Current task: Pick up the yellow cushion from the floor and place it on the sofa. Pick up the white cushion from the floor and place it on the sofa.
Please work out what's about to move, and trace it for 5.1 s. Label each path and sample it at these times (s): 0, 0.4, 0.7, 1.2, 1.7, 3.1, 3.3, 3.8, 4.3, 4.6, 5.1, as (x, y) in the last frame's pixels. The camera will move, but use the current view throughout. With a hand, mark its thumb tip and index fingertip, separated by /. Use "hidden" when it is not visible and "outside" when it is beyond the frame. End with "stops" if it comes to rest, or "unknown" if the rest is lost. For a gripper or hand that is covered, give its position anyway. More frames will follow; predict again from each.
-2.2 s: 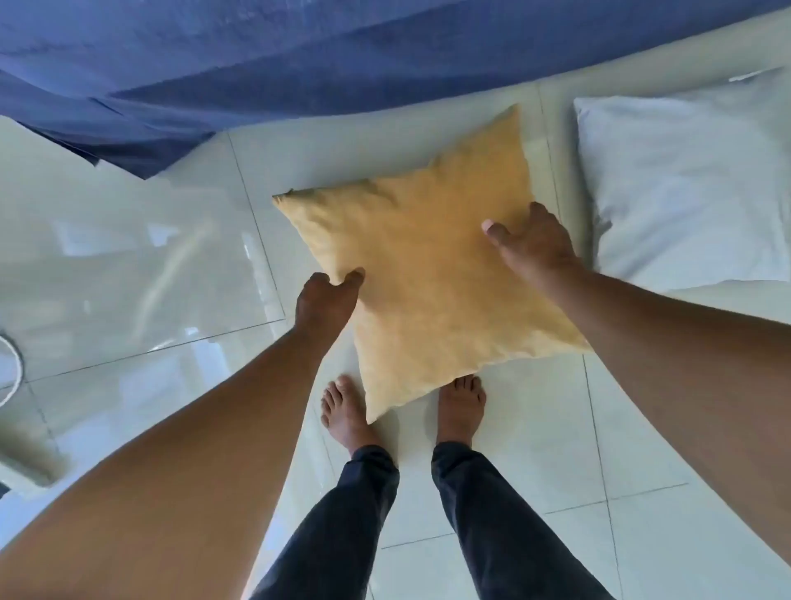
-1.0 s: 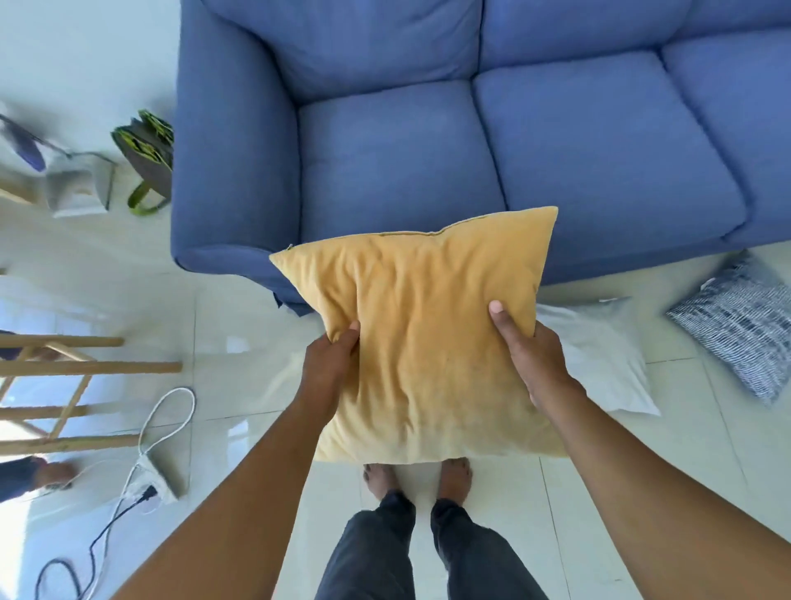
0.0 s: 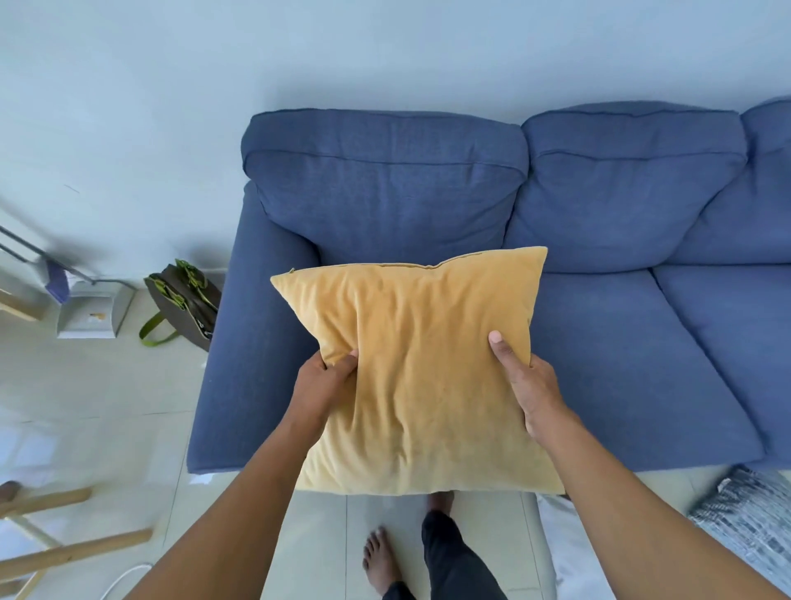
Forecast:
yellow cushion: (426, 374) (414, 333) (411, 312) (410, 294) (406, 290) (372, 269) stops
white cushion: (578, 554) (578, 554) (578, 554) (578, 554) (578, 554) (578, 554) (578, 554) (578, 554) (578, 554) (578, 554) (611, 566)
left hand: (361, 348)/(358, 349) (374, 271)/(369, 274) (380, 251)/(367, 247) (372, 266)/(364, 254) (330, 201)/(327, 203) (507, 301)/(496, 279) (582, 358)/(573, 322) (742, 555)/(740, 500) (764, 565)/(758, 530) (687, 545)/(672, 515) (642, 530)/(623, 503)
right hand: (493, 332)/(489, 342) (480, 251)/(478, 267) (466, 252)/(470, 249) (444, 265)/(457, 255) (471, 192)/(475, 194) (570, 331)/(601, 325) (648, 403)/(687, 403) outside outside outside outside

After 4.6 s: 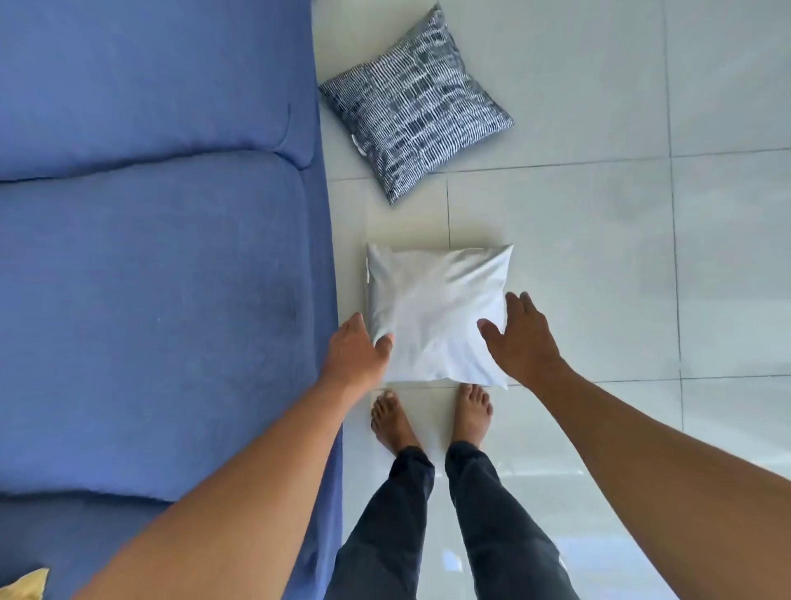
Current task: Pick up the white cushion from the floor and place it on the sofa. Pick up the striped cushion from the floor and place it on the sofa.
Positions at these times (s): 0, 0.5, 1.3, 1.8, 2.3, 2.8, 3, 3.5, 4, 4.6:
white cushion: (439, 315) (437, 307) (459, 261) (268, 201) outside outside outside outside outside outside
left hand: (385, 332)/(356, 315) (397, 282)/(371, 284) (387, 250)/(374, 248) (32, 237)/(32, 224) outside outside outside outside outside outside
right hand: (484, 321)/(511, 302) (476, 283)/(501, 288) (526, 201)/(529, 215) outside/(351, 52) outside outside outside outside outside outside

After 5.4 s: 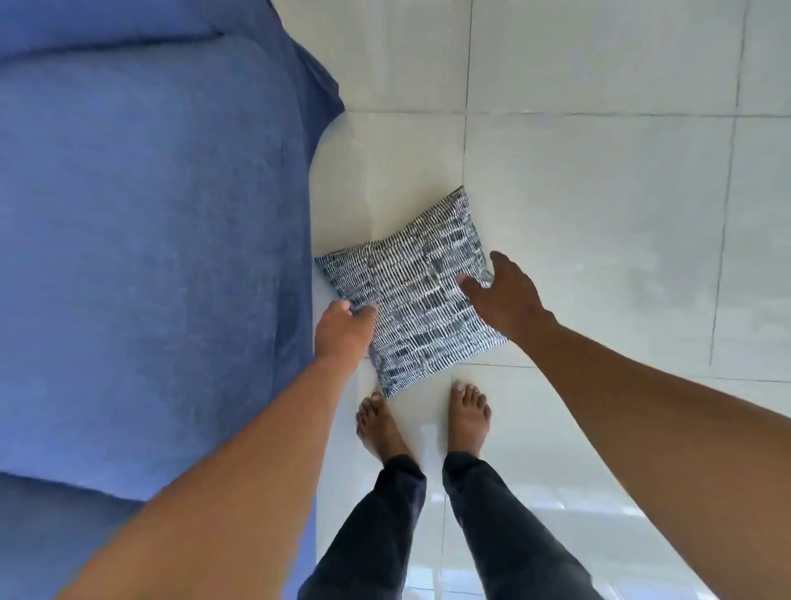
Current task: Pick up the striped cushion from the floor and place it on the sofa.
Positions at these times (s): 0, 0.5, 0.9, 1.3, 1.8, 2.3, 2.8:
black-and-white striped cushion: (418, 294) (422, 290) (445, 298) (348, 259) outside outside outside
left hand: (373, 301)/(349, 305) (395, 277)/(376, 295) (394, 288)/(385, 287) outside unknown
right hand: (464, 275)/(495, 262) (440, 258)/(459, 272) (487, 240)/(521, 271) (357, 4)/(442, 67) unknown

